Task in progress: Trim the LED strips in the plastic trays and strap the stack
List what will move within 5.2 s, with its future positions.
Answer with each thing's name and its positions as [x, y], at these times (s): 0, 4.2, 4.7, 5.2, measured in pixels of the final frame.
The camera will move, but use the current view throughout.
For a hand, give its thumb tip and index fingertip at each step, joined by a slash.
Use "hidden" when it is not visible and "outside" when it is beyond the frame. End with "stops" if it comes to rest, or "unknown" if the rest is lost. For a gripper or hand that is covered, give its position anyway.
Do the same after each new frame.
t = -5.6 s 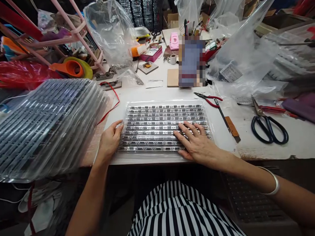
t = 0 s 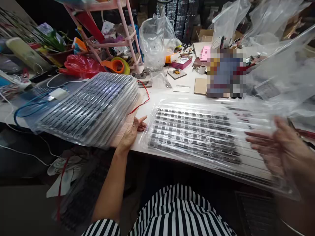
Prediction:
tray of black LED strips: [193, 134] [186, 133] stops
clear ribbed plastic tray: [214, 140] [188, 133] stops
left hand: [135, 117]/[146, 118] [151, 128]/[149, 120] stops
right hand: [270, 130]/[270, 118] [211, 94]/[222, 90] [208, 91]/[228, 86] [208, 93]/[225, 88]

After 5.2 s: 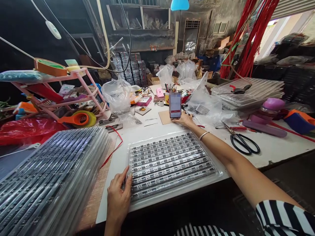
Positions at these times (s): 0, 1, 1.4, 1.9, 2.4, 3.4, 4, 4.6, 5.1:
tray of black LED strips: [168, 165] [168, 163] [171, 163] [179, 188] [168, 157] [169, 162] [172, 162] [172, 163] [169, 163]
clear ribbed plastic tray: [169, 163] [169, 162] [171, 162] [179, 187] hidden hidden hidden hidden hidden
clear ribbed plastic tray: hidden hidden hidden hidden [167, 156] [168, 162] [66, 167] [67, 159] [67, 159]
orange-handled knife: hidden hidden [222, 147] [222, 147] [222, 147] [222, 147] [222, 147] [221, 146] [192, 174]
left hand: [132, 175]/[130, 166] [130, 172]/[129, 163] [129, 179]/[130, 170] [126, 214]/[131, 196] unknown
right hand: [173, 120]/[182, 113] [187, 122]/[186, 118] [207, 156]/[196, 146] [223, 177]/[213, 165] [195, 134]/[201, 142] [201, 157]/[195, 149] [208, 152]/[203, 146] [221, 147]/[223, 146] [200, 177]/[198, 175]

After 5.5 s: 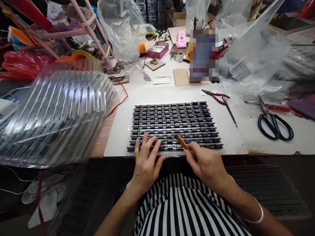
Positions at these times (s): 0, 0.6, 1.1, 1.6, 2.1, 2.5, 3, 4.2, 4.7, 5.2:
orange-handled knife: [184, 145] [174, 125] [166, 124] [175, 116] [167, 122] [186, 117] [249, 122] [245, 123] [242, 125] [219, 115]
left hand: [162, 155]/[162, 141] [163, 155]/[164, 144] [164, 155]/[164, 144] [163, 154]/[164, 143] [163, 154]/[165, 144] [157, 154]/[151, 137] [149, 153]/[138, 130] [181, 159]/[177, 136] [186, 157]/[180, 130] [148, 126]/[141, 111]
right hand: [188, 148]/[187, 149] [170, 129]/[173, 111] [161, 130]/[163, 109] [168, 119]/[174, 102] [159, 127]/[166, 114] [178, 120]/[188, 102] [241, 121]/[263, 105] [242, 121]/[256, 110] [244, 121]/[251, 111] [218, 117]/[219, 125]

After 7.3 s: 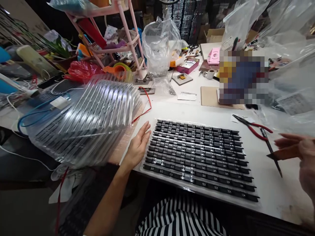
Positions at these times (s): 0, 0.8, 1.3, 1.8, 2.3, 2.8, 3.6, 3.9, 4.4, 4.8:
tray of black LED strips: [198, 155] [195, 154] [195, 149] [195, 147] [195, 147] [193, 145] [192, 143] [192, 142] [191, 143] [194, 147]
orange-handled knife: [288, 153] [287, 176] [278, 167] [288, 172] [289, 173] [288, 172] [285, 172] [285, 172] [283, 172] [287, 170]
left hand: [151, 133]/[149, 122] [149, 146]/[147, 133] [147, 152]/[144, 136] [154, 156]/[151, 138] [183, 181]/[179, 153] [189, 182]/[192, 160] [174, 167]/[168, 143] [175, 168]/[168, 144] [162, 165]/[152, 140] [158, 164]/[147, 141]
right hand: [297, 139]/[280, 139] [276, 167]/[298, 161] [261, 164]/[292, 157] [274, 170]/[314, 162] [280, 169]/outside [287, 169]/[310, 161] [286, 170]/[305, 160] [286, 170]/[305, 159] [284, 170]/[301, 158] unknown

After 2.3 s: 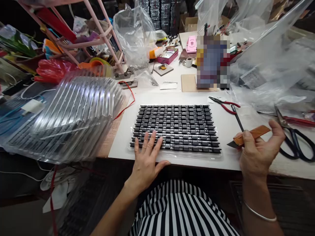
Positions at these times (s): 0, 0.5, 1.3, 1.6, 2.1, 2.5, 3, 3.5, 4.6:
clear ribbed plastic tray: [81, 103] [81, 103] [81, 103] [81, 103] [81, 103] [81, 103] [81, 103] [83, 107] [176, 124]
left hand: [167, 159]/[161, 136] [173, 159]/[173, 140] [159, 150]/[151, 129] [160, 150]/[151, 129] [149, 150]/[137, 129] [145, 150]/[132, 130] [132, 143]/[127, 131] [103, 123]/[113, 115] [131, 131]/[132, 126]
right hand: [241, 133]/[269, 122] [245, 131]/[262, 123] [245, 132]/[258, 122] stops

